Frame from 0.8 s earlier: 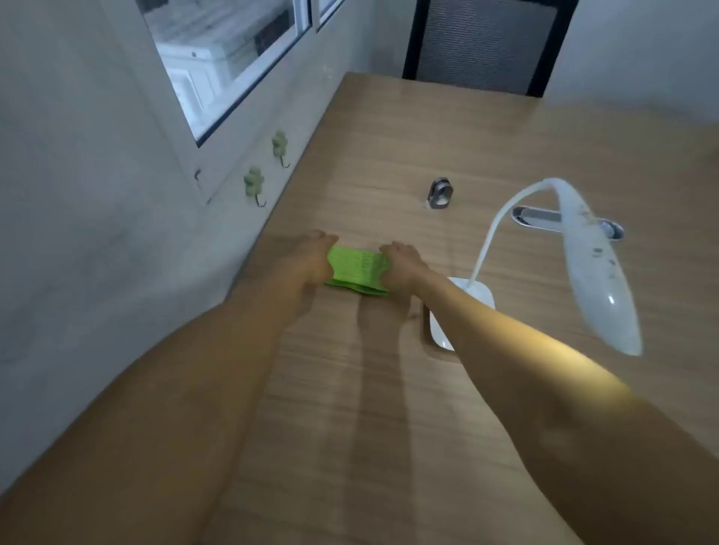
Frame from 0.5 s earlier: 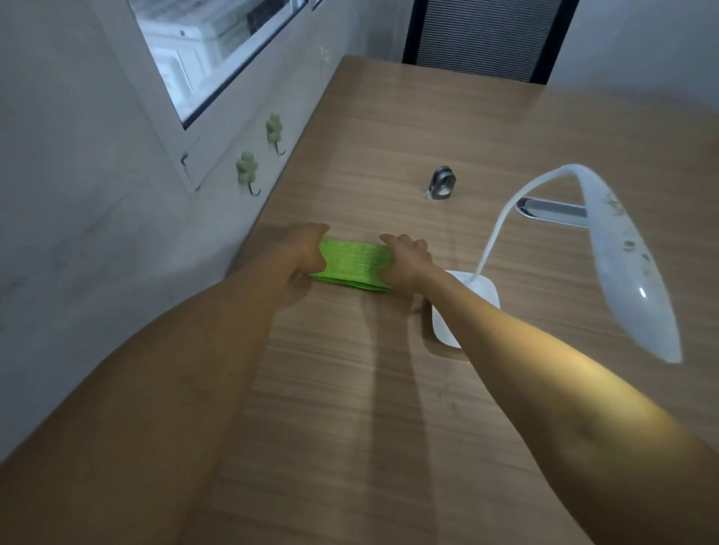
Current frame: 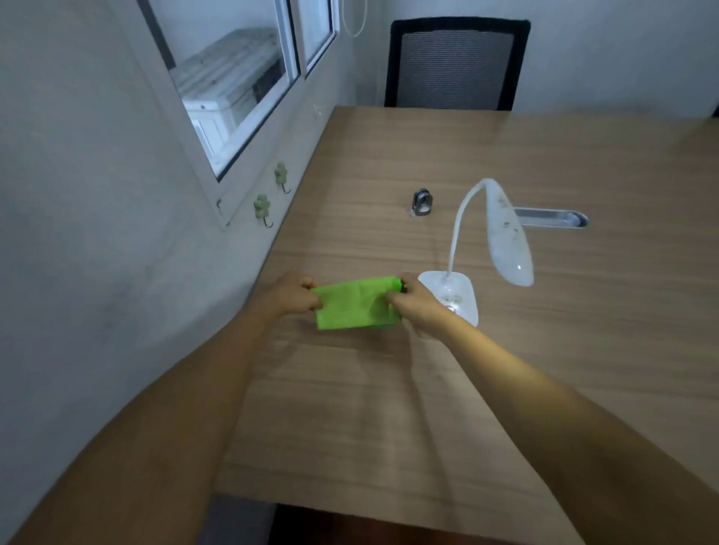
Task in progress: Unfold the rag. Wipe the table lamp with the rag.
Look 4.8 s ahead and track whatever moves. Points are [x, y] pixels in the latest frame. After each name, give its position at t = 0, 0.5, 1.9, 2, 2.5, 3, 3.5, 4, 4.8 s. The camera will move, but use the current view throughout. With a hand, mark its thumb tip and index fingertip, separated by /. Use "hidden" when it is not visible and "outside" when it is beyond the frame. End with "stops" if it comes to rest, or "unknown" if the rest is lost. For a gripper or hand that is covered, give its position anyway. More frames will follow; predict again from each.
green rag: [358, 303] [411, 339] [525, 182] [519, 197] [548, 297] [515, 242] [580, 252] [580, 326] [567, 224]
left hand: [319, 306]/[321, 305] [374, 350]/[375, 344] [489, 180]/[490, 183] [487, 183]/[493, 184] [499, 182]/[490, 180] stops
right hand: [390, 296]/[388, 290] [428, 329]/[431, 325] [585, 194]/[537, 161] [583, 204]/[528, 175] [633, 280]/[566, 268] [587, 242]/[532, 224] [674, 255]/[613, 228] [668, 321]/[596, 291] [637, 240]/[592, 207]

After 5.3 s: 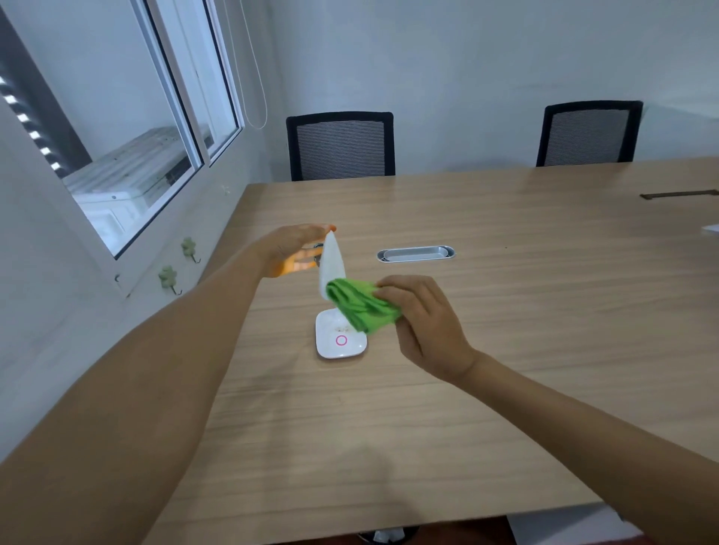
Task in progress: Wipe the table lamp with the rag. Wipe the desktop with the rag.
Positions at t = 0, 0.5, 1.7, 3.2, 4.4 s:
green rag: [363, 305] [357, 325] [329, 344] [335, 328] [266, 301]
left hand: [333, 231]/[338, 232] [292, 338]/[277, 322] [271, 391]/[259, 369] stops
right hand: [401, 300]/[378, 284] [380, 339]/[362, 323] [348, 350]/[336, 342] [359, 344]/[347, 337] [290, 310]/[280, 308]

